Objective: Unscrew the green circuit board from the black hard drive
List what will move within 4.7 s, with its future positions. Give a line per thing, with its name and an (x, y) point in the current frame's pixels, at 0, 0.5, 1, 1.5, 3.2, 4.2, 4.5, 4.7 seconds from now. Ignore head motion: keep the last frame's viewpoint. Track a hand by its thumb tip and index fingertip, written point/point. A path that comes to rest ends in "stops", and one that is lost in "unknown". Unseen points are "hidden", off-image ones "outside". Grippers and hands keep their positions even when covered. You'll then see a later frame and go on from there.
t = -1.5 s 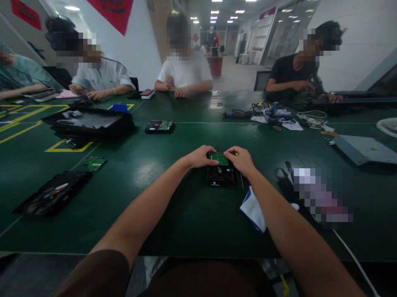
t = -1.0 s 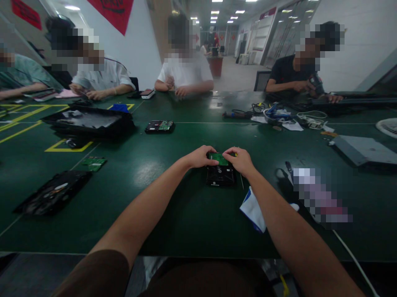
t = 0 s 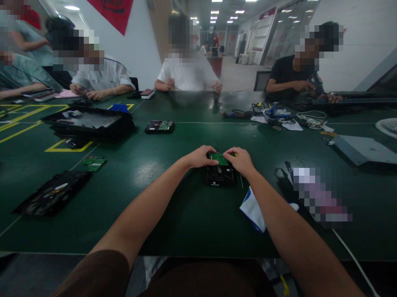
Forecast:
black and yellow screwdriver: (239, 167) (239, 168) (239, 168) (239, 168) (240, 157) (244, 136) (244, 139) (242, 139)
right hand: (225, 153)/(225, 156) (225, 153)/(225, 155) (224, 154)/(224, 155) (226, 152)/(226, 154) (244, 144)/(240, 137) (240, 141)/(251, 123) (240, 141)/(251, 127) (240, 142)/(250, 128)

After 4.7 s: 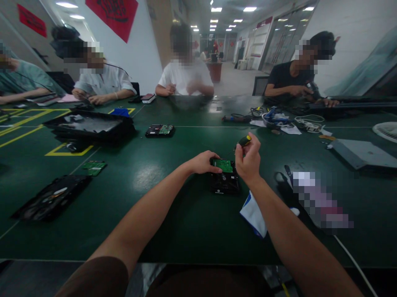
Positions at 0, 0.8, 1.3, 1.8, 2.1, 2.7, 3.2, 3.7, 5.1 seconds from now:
black and yellow screwdriver: (241, 144) (246, 143) (245, 137) (233, 133) (234, 131) (235, 142) (233, 143) stops
black hard drive with green circuit board: (225, 176) (220, 169) (218, 168) stops
left hand: (221, 172)/(220, 159) (216, 165)/(213, 153) (214, 163)/(211, 152) stops
right hand: (239, 146)/(249, 132) (243, 145)/(253, 132) (240, 139)/(256, 123) (229, 129)/(234, 119) (232, 130)/(239, 115) (231, 143)/(243, 128) (227, 145)/(240, 129) (227, 146)/(238, 129) (226, 147)/(235, 130)

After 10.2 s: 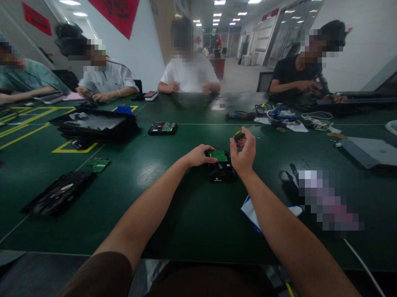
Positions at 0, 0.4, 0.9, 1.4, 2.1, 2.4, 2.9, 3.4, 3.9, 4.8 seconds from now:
right hand: (233, 140)/(242, 127) (235, 140)/(239, 126) (233, 134)/(234, 127) (234, 128)/(232, 127) (243, 128)/(238, 134) (243, 128)/(234, 136) (247, 122)/(230, 133) (239, 126)/(233, 131) (238, 126)/(233, 127) (233, 126)/(231, 131)

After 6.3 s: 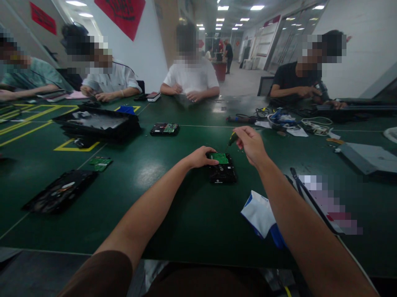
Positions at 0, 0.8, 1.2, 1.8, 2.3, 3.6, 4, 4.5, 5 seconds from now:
right hand: (235, 127)/(235, 132) (233, 130)/(236, 134) (236, 126)/(229, 133) (231, 129)/(226, 136) (232, 127)/(230, 130) (235, 125)/(234, 130) (234, 127)/(235, 131) (235, 129)/(233, 129) (234, 126)/(230, 129)

